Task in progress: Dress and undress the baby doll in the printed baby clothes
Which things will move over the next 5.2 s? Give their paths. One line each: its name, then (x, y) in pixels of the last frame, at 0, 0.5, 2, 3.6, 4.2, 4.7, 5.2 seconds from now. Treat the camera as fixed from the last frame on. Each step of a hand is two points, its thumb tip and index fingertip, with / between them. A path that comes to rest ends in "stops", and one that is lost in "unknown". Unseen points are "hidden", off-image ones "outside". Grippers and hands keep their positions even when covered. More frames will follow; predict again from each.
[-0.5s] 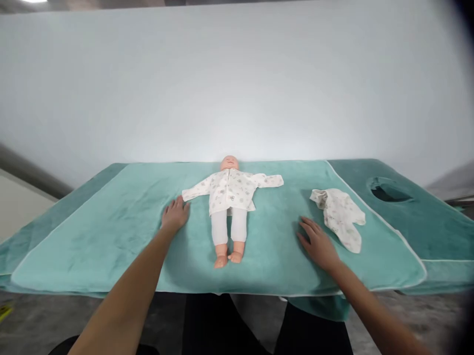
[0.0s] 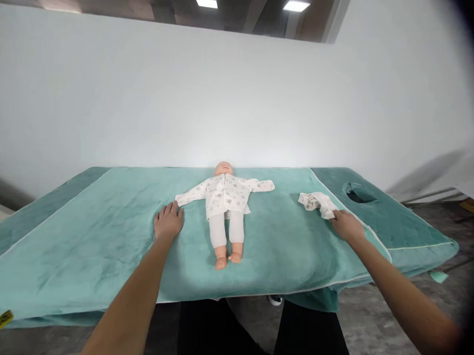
printed baby pants: (296, 206) (251, 195) (234, 236) (241, 275) (228, 275) (233, 271) (237, 252)
left hand: (181, 209)/(176, 202) (220, 215)/(217, 194) (227, 213)/(221, 212) (239, 273)/(248, 250) (231, 248)/(233, 246) (243, 238)/(242, 238) (250, 214)/(243, 216)

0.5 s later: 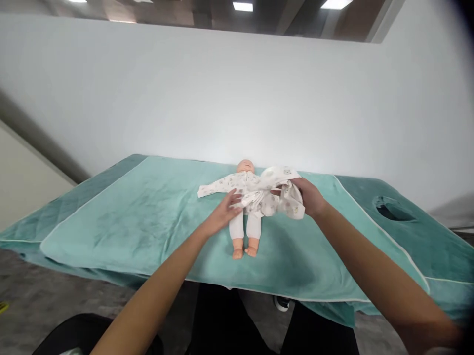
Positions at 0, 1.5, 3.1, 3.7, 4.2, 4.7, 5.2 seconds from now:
printed baby pants: (276, 192) (262, 226) (265, 263) (246, 265) (250, 262) (254, 246) (257, 244)
left hand: (243, 208)/(240, 189) (257, 204)/(250, 203) (264, 260)/(271, 242) (250, 240)/(251, 240) (262, 233)/(260, 233) (270, 211)/(263, 213) (259, 219)/(256, 217)
right hand: (287, 177)/(277, 175) (256, 197)/(274, 193) (284, 226)/(259, 224) unknown

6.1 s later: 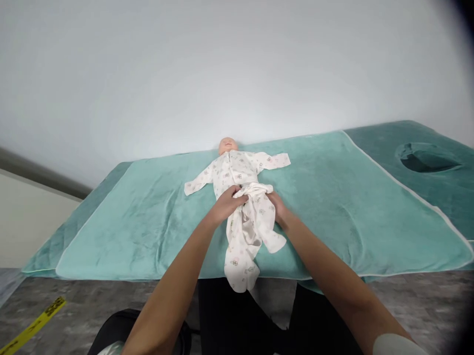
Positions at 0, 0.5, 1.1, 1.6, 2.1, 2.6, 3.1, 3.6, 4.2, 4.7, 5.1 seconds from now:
printed baby pants: (248, 229) (247, 219) (250, 213) (239, 208) (240, 204) (243, 205) (243, 203) (238, 202) (236, 201) (238, 197) (236, 194)
left hand: (247, 196)/(244, 197) (236, 175)/(233, 175) (238, 184)/(235, 177) (221, 172)/(224, 178) (223, 171)/(225, 173) (233, 178)/(236, 178) (238, 186)/(239, 183) (228, 174)/(234, 177) (227, 173)/(229, 175) (238, 184)/(241, 176) (231, 179)/(236, 175)
right hand: (256, 191)/(257, 191) (260, 181)/(261, 179) (259, 177)/(258, 170) (232, 180)/(238, 179) (227, 187)/(237, 181) (237, 172)/(243, 175) (237, 175)/(238, 176) (233, 185)/(229, 181) (235, 196)/(229, 189) (236, 178)/(232, 176) (234, 188)/(229, 183)

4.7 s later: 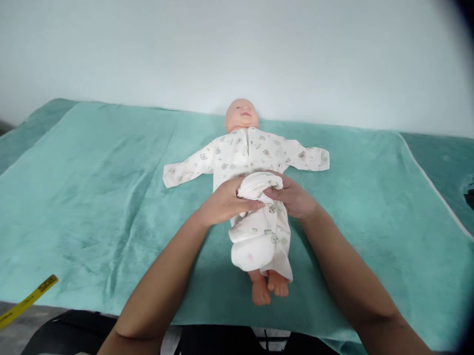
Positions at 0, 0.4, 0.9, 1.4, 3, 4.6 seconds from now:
printed baby pants: (261, 225) (259, 221) (261, 224) (270, 238) (235, 285) (273, 251)
printed baby shirt: (248, 154) (248, 154) (248, 154) (248, 154) (248, 154) (264, 163)
left hand: (265, 203)/(266, 183) (255, 191)/(259, 182) (254, 200)/(259, 186) (274, 237)/(264, 220) unknown
right hand: (264, 190)/(253, 180) (258, 210)/(246, 193) (258, 219)/(245, 198) (263, 235)/(261, 217) (251, 286)/(256, 262) (306, 170)/(300, 160)

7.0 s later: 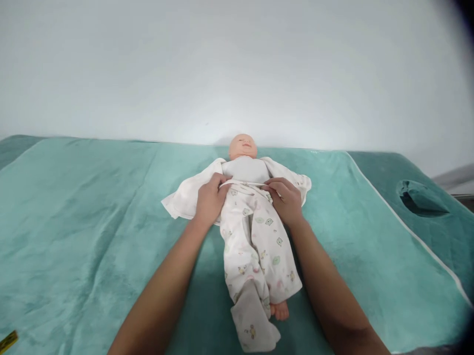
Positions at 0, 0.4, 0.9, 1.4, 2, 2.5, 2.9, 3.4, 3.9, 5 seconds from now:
printed baby pants: (257, 254) (258, 253) (256, 246) (256, 246) (255, 247) (255, 248) (251, 247) (251, 253) (249, 237) (250, 242)
left hand: (230, 182)/(229, 184) (234, 188)/(232, 189) (232, 177)/(228, 182) (227, 212)/(237, 200) (229, 202)/(229, 197) (233, 194)/(229, 186) (224, 190)/(226, 188) (226, 191)/(223, 193) (225, 171)/(221, 174) (220, 176)/(219, 172)
right hand: (267, 185)/(264, 190) (272, 177)/(273, 183) (269, 174)/(274, 182) (275, 196)/(274, 197) (271, 192)/(276, 191) (269, 192)/(274, 183) (273, 188)/(273, 186) (268, 187)/(270, 188) (266, 166)/(270, 170) (264, 173)/(270, 178)

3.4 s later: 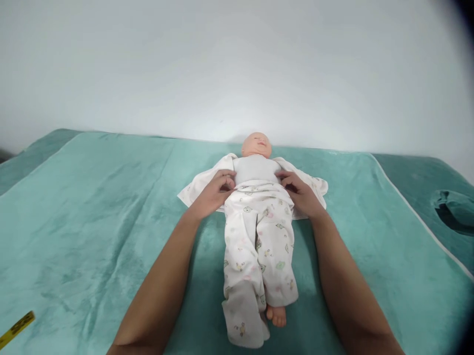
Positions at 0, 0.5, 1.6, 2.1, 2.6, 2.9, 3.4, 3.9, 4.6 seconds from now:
printed baby pants: (258, 254) (257, 237) (257, 243) (259, 241) (258, 242) (260, 243) (261, 247) (255, 238) (255, 241)
left hand: (237, 191)/(233, 192) (237, 170)/(232, 172) (232, 174)/(230, 171) (240, 170)/(238, 171) (233, 189)/(235, 187) (234, 190)/(236, 184) (233, 185)/(238, 183) (234, 172)/(235, 168) (243, 174)/(241, 173)
right hand: (280, 189)/(282, 190) (278, 167)/(282, 171) (276, 174)/(282, 180) (283, 173)/(286, 174) (269, 173)/(273, 173) (269, 174)/(276, 181) (271, 174)/(280, 185) (274, 168)/(278, 172) (271, 172)/(275, 174)

